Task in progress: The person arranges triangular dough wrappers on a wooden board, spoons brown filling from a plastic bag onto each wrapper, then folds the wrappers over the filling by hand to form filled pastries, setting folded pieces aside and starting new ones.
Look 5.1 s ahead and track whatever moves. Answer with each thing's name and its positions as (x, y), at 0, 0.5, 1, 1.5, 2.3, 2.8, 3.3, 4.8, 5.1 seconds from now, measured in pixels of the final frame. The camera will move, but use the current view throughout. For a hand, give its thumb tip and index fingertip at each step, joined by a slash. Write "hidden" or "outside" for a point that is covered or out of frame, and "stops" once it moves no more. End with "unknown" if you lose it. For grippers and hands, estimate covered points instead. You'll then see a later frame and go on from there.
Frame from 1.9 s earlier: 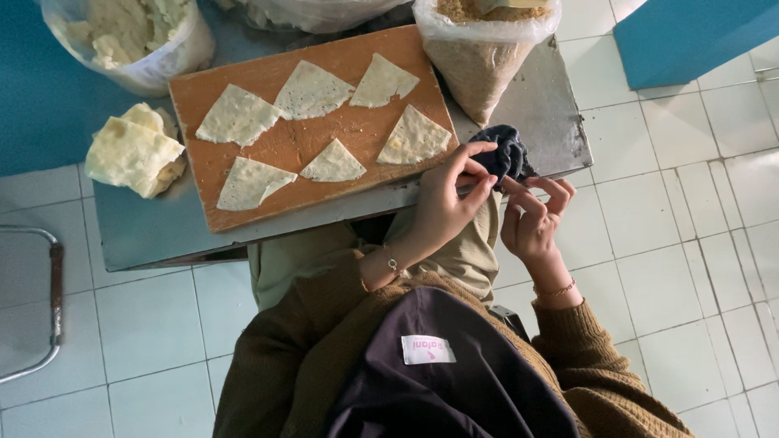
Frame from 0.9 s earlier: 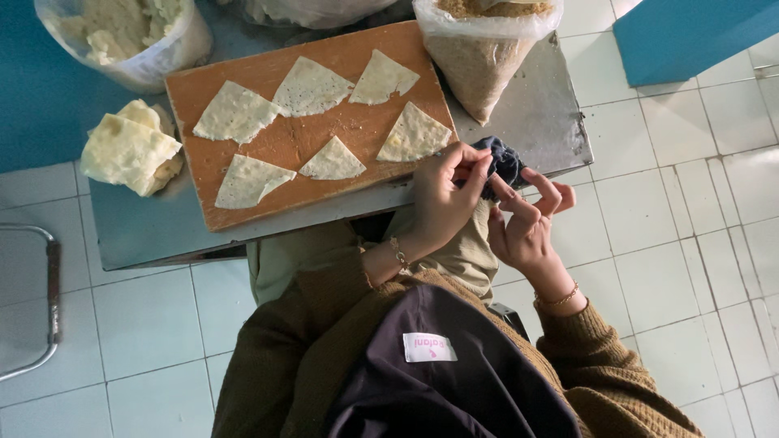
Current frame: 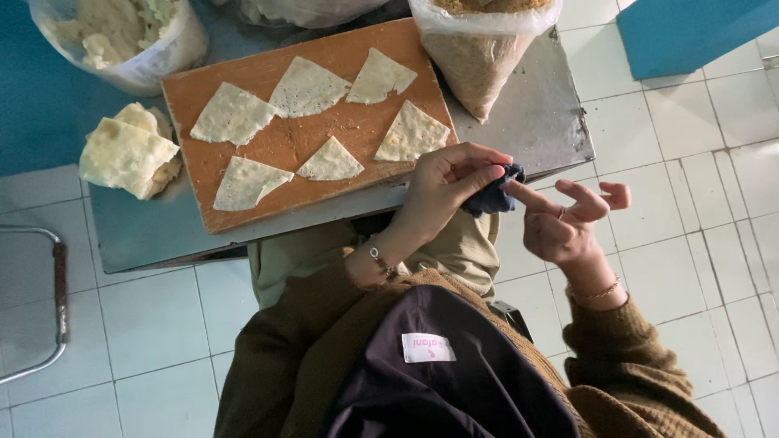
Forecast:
dark blue cloth: (493, 191) (492, 196) (484, 223) (501, 208) (494, 202) (501, 211) (540, 137) (516, 145) (516, 145)
small cream plastic spoon: outside outside outside outside outside outside outside outside (410, 95)
left hand: (498, 172)/(505, 162) (505, 189)/(506, 180) (506, 198)/(509, 192) (505, 209)/(515, 187) (494, 204)/(499, 190) (505, 196)/(514, 185) (536, 135)/(567, 99) (330, 179)/(331, 171) (306, 182)/(309, 166)
right hand: (542, 197)/(537, 217) (522, 214)/(510, 218) (520, 223)/(492, 219) (527, 233)/(509, 222) (527, 227)/(503, 219) (552, 222)/(522, 224) (615, 179)/(623, 173) outside/(562, 11) (474, 75)/(473, 84)

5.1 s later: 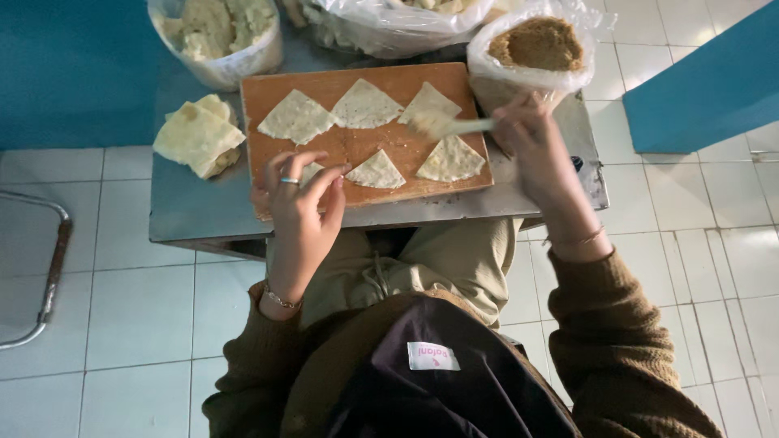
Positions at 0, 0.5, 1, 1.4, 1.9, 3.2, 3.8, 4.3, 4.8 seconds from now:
small cream plastic spoon: (446, 125) (405, 160) (407, 161) (422, 156) (479, 157) (446, 94) (392, 109) (384, 103) (385, 103)
left hand: (339, 187)/(345, 173) (359, 196)/(373, 169) (357, 197)/(376, 169) (366, 191)/(371, 171) (427, 188)/(455, 169) (372, 141)/(382, 118) (334, 134)/(342, 116) (342, 117)/(340, 118) (332, 101)/(346, 95)
right hand: (504, 117)/(501, 126) (447, 152)/(450, 153) (447, 156)/(450, 153) (467, 150)/(470, 153) (522, 157)/(522, 157) (494, 93)/(493, 96) (436, 110)/(436, 117) (430, 117)/(422, 119) (429, 121)/(423, 120)

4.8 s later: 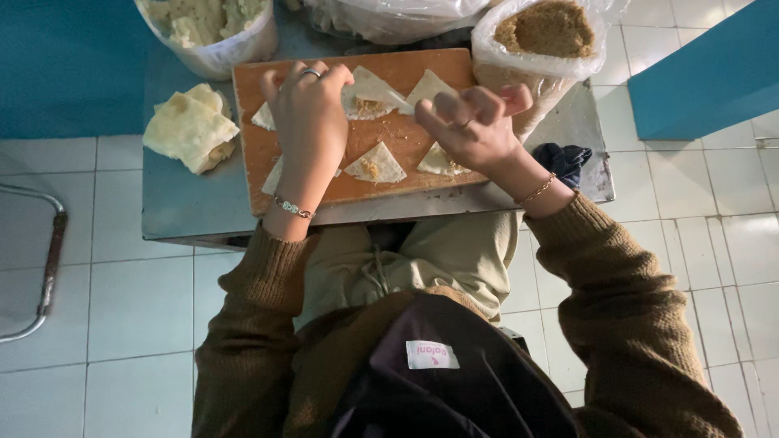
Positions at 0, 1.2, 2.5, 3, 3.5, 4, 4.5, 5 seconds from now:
small cream plastic spoon: (385, 92) (571, 31) (335, 92) (333, 91) (337, 143) (329, 173) (332, 169) (408, 106)
left hand: (330, 90)/(344, 84) (306, 112)/(306, 106) (295, 127)/(309, 103) (291, 132)/(302, 105) (271, 147)/(269, 150) (276, 154)/(276, 155) (271, 155)/(279, 150) (276, 158)/(288, 153)
right hand: (430, 111)/(424, 110) (613, 40)/(607, 60) (374, 79)/(382, 81) (376, 77)/(380, 75) (380, 131)/(386, 127) (379, 177)/(371, 177) (391, 178)/(371, 178) (465, 123)/(472, 132)

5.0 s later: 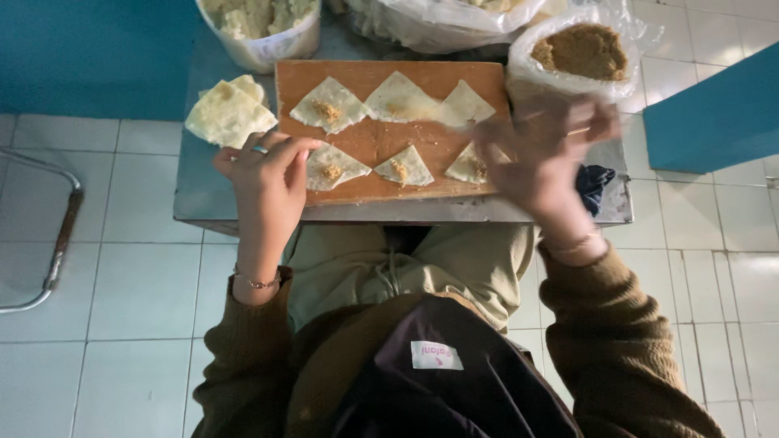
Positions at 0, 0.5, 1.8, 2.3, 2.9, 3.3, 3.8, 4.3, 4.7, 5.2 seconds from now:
small cream plastic spoon: (436, 113) (575, 47) (484, 101) (484, 102) (508, 141) (443, 168) (438, 170) (439, 168) (443, 167) (408, 158)
left hand: (303, 151)/(316, 148) (320, 148)/(333, 144) (434, 112)/(455, 103) (420, 120)/(445, 106) (393, 146)/(420, 130) (372, 186)/(377, 177) (390, 185)/(402, 169) (369, 189)/(389, 173) (380, 187)/(401, 171) (331, 180)/(347, 164)
right hand: (490, 135)/(496, 143) (611, 62)/(614, 67) (524, 100)/(531, 104) (523, 104)/(531, 110) (547, 143)/(556, 149) (477, 171)/(488, 170) (470, 175)/(480, 173) (476, 170)/(485, 168) (478, 171)/(487, 168) (446, 161)/(457, 160)

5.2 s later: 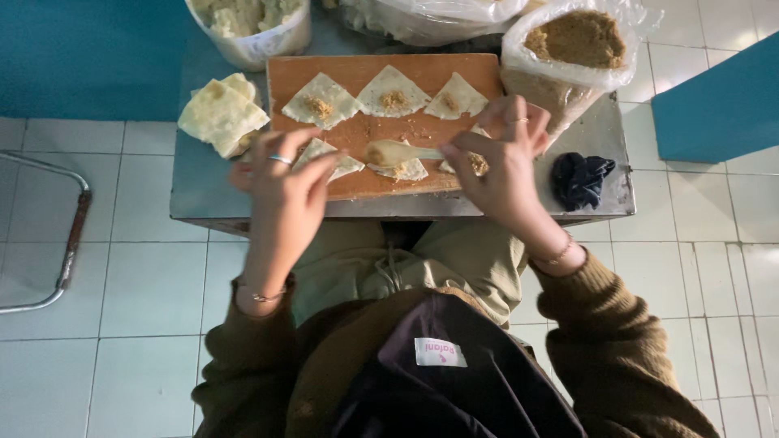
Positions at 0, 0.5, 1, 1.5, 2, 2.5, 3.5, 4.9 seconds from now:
small cream plastic spoon: (402, 152) (345, 158) (372, 153) (575, 49) stops
left hand: (327, 176)/(343, 160) (308, 181)/(311, 178) (313, 165)/(310, 166) (357, 163)/(351, 159) (373, 166)/(370, 169) (385, 164)/(383, 151) (398, 164)/(392, 161) (397, 168)/(394, 162)
right hand: (442, 155)/(453, 153) (386, 177)/(392, 175) (425, 160)/(430, 155) (623, 67)/(625, 71) (424, 184)/(436, 172) (420, 180)/(426, 173) (417, 180)/(424, 170) (409, 177)/(405, 162)

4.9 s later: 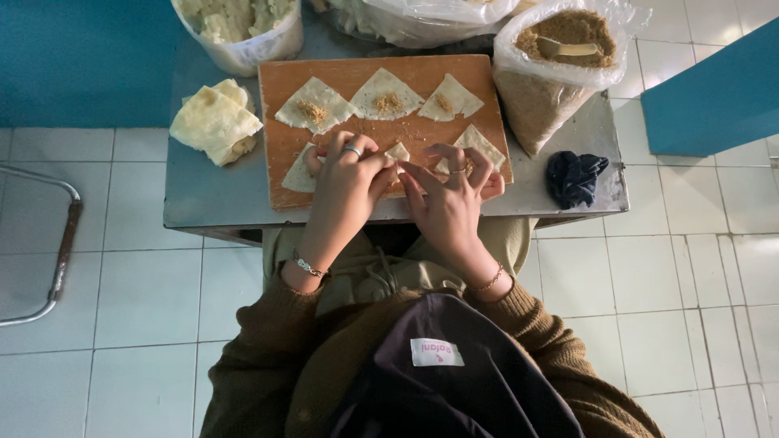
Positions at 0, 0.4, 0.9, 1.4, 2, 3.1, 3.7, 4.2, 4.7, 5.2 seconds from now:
small triangular dough wrapper: (397, 158) (395, 161) (397, 157) (397, 156) (396, 157) (397, 151) (396, 146) (397, 141) (394, 133) hidden
left hand: (392, 171)/(390, 165) (388, 178)/(385, 168) (391, 167)/(385, 164) (388, 165)/(382, 161) (389, 172)/(383, 167) (393, 160)/(393, 156) (384, 158)/(390, 152) (381, 156)/(391, 139) (341, 157)/(357, 131) (291, 179)/(275, 173)
right hand: (405, 180)/(401, 165) (403, 188)/(404, 168) (402, 179)/(403, 170) (398, 172)/(409, 161) (405, 176)/(405, 163) (401, 169)/(402, 160) (405, 165)/(399, 155) (414, 163)/(398, 146) (401, 143)/(400, 130) (422, 29)/(426, 9)

